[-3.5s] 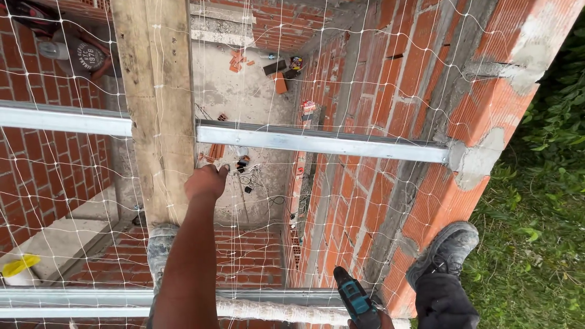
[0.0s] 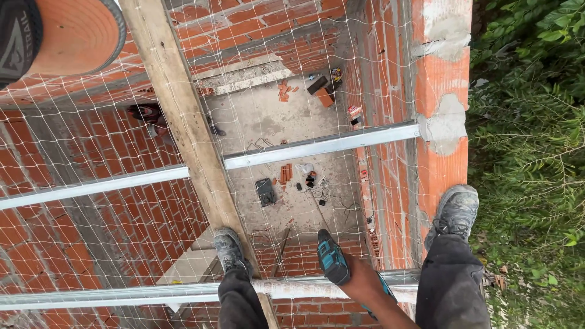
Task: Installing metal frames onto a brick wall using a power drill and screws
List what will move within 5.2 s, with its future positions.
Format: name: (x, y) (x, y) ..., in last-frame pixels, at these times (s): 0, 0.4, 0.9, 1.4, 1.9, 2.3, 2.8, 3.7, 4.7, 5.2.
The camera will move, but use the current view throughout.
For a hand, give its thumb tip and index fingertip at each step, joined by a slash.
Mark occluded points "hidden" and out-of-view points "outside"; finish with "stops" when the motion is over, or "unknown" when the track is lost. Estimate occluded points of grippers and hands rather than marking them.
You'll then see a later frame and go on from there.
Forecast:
teal and black cordless drill: (335, 261) (336, 264) (344, 271) (346, 276) (347, 270) (346, 270) (350, 270) (319, 255) (305, 247) (300, 237)
white plastic mesh netting: (265, 178) (265, 178) (265, 178) (257, 184) (269, 180) (271, 178) (272, 178) (270, 178) (277, 174) (277, 174)
right hand: (331, 273)/(335, 261) (334, 274)/(335, 264) (344, 283)/(346, 272) (348, 293)/(346, 278) (344, 284)/(346, 272) (344, 285)/(345, 273) (348, 285)/(349, 273) (317, 268)/(318, 259) (300, 260)/(300, 250) (296, 250)/(296, 241)

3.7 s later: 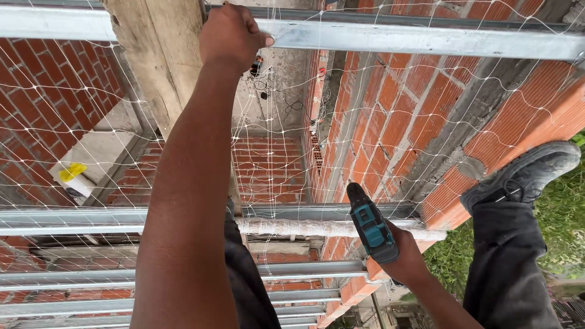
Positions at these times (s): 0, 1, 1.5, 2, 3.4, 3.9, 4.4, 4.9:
teal and black cordless drill: (371, 225) (356, 214) (357, 202) (371, 83) (337, 42) (334, 46) (334, 44) (327, 43)
white plastic mesh netting: (272, 73) (285, 68) (286, 68) (320, 54) outside outside outside outside
left hand: (271, 41)/(253, 41) (278, 39)/(273, 11) (282, 48)/(271, 1) (288, 35)/outside (282, 25)/outside (222, 34)/(211, 24) (233, 46)/(242, 40) (231, 54)/(233, 31)
right hand: (370, 245)/(367, 229) (347, 234)/(346, 217) (348, 222)/(348, 208) (353, 116)/(353, 93) (332, 71)/(334, 64) (330, 76)/(327, 37) (329, 76)/(325, 42) (328, 74)/(312, 39)

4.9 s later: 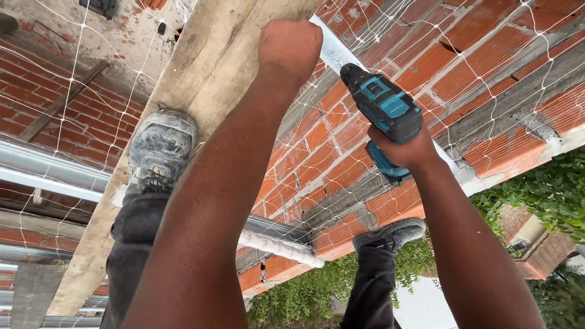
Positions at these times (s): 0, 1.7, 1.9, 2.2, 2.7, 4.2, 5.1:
teal and black cordless drill: (384, 110) (383, 116) (383, 115) (379, 115) (378, 113) (292, 310) (298, 297)
white plastic mesh netting: (347, 41) hidden (372, 40) (377, 30) (375, 28) (278, 125) (302, 125)
right hand: (371, 130)/(374, 99) (365, 136)/(371, 121) (365, 135)/(373, 114) (370, 141)/(400, 112) (371, 140)/(383, 115) (289, 325)/(283, 305) (296, 317)/(294, 303)

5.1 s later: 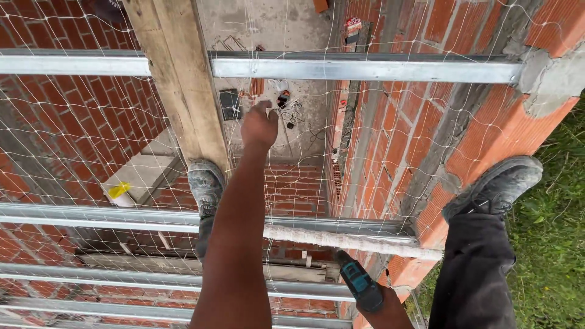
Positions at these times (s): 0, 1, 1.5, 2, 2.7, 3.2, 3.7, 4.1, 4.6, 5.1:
teal and black cordless drill: (359, 281) hidden hidden (338, 240) (321, 183) (274, 91) (269, 78) (268, 76) (270, 72) (266, 74)
white plastic mesh netting: (274, 123) (264, 141) (250, 125) (243, 117) (251, 133) (265, 154) (255, 156) stops
left hand: (270, 111)/(263, 102) (302, 235)/(310, 227) (306, 268)/(323, 265) (304, 269)/(308, 267) (301, 268)/(303, 272) (300, 278)/(308, 276) (288, 274)/(297, 278) stops

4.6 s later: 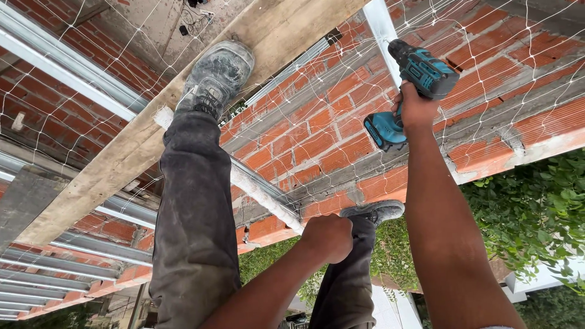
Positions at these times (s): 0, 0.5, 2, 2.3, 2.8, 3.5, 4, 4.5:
left hand: (345, 234)/(341, 236) (345, 234)/(341, 236) (347, 232)/(345, 237) (347, 233)/(344, 237) (350, 235)/(345, 239) (347, 238)/(347, 241) (350, 237)/(345, 238) (337, 205)/(337, 212)
right hand: (404, 84)/(399, 92) (405, 85)/(400, 93) (408, 85)/(406, 89) (410, 86)/(405, 90) (405, 84)/(416, 75) (404, 85)/(406, 90) (404, 85)/(406, 78) (399, 85)/(401, 89)

